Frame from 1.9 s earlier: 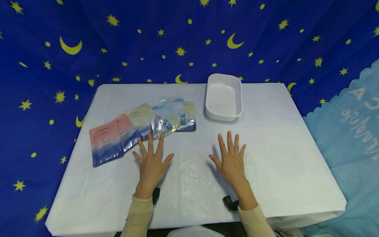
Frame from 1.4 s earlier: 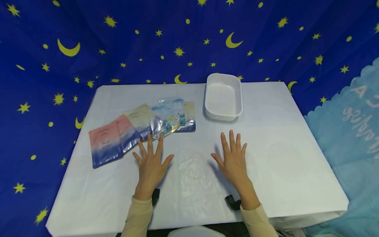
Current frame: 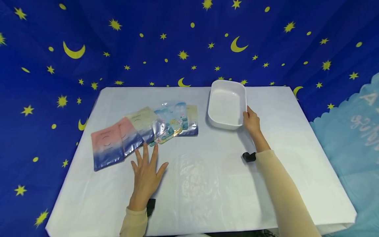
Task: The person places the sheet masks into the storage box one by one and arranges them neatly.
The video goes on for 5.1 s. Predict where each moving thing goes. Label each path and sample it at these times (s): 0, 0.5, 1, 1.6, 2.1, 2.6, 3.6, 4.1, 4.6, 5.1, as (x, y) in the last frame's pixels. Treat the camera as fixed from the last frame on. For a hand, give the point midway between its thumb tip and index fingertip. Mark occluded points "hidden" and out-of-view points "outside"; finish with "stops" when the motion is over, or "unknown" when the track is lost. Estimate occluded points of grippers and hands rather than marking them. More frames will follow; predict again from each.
white plastic storage box: (227, 105) (230, 124) (233, 143) (234, 146) (234, 146) (234, 145) (232, 143) stops
pink and blue sheet mask packet: (108, 147) (108, 147) (108, 147) (108, 144) (109, 145) (106, 145) (134, 121) (195, 124) (224, 135) (231, 140)
left hand: (160, 154) (159, 154) (123, 148) (99, 154) (101, 159) (99, 160) (122, 134) (182, 133) (214, 139) (223, 144)
right hand: (245, 108) (250, 129) (255, 147) (255, 151) (255, 151) (255, 150) (253, 147) stops

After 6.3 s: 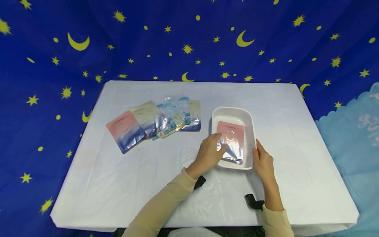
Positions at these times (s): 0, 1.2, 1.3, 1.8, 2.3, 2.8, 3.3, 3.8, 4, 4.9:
pink and blue sheet mask packet: (126, 132) (126, 129) (126, 129) (124, 130) (137, 117) (200, 116) (232, 131) (231, 134) (232, 134) (232, 138)
left hand: (221, 139) (122, 140) (122, 140) (115, 141) (127, 127) (186, 123) (220, 134) (224, 136) (225, 137) (173, 121)

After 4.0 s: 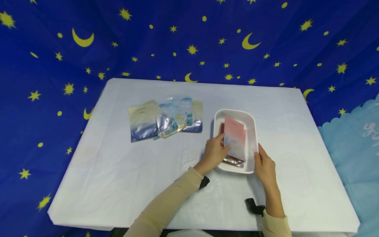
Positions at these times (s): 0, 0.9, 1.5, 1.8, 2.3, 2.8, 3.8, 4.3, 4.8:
cream and blue sheet mask packet: (143, 122) (143, 122) (143, 122) (143, 122) (143, 122) (142, 120) (169, 112) (209, 119) (229, 131)
left hand: (227, 140) (175, 121) (133, 126) (134, 130) (128, 132) (127, 129) (154, 121) (192, 125) (214, 135)

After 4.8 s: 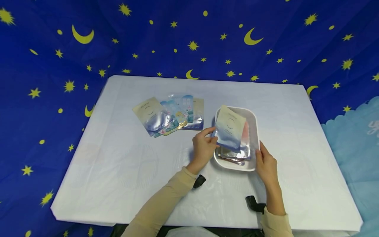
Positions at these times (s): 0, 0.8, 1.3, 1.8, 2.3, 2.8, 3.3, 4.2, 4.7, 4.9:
cream and blue sheet mask packet: (230, 129) (235, 137) stops
left hand: (215, 132) (227, 139) (230, 143) (210, 131) (153, 115) (143, 120) (146, 123) (148, 126) stops

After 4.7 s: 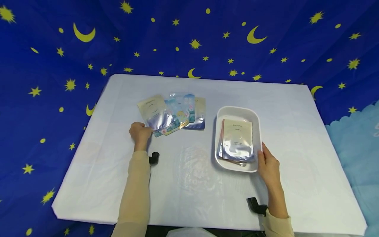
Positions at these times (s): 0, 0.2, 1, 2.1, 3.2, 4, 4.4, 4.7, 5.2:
cream and blue sheet mask packet: (156, 113) (155, 113) (155, 113) (167, 101) (241, 133) (240, 140) stops
light blue floral sheet mask packet: (174, 118) (174, 118) (174, 118) (174, 118) (174, 118) (174, 118) (174, 118) (174, 118) (160, 119)
left hand: (145, 129) (147, 128) (147, 128) (155, 115) (228, 138) (230, 143) (215, 130) (184, 120) (154, 121)

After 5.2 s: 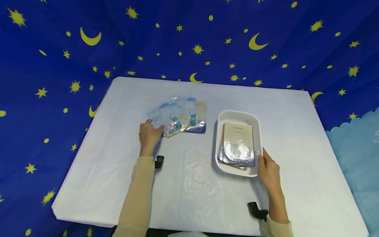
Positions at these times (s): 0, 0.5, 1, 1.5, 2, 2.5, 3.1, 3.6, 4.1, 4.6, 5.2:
light blue floral sheet mask packet: (164, 120) (163, 120) (163, 121) (162, 120) (162, 120) (164, 119) (204, 115) (230, 129) (234, 139) (239, 143) (239, 143)
left hand: (156, 124) (156, 129) (153, 130) (152, 131) (151, 130) (154, 127) (190, 125) (217, 135) (226, 143) (223, 141) (188, 126)

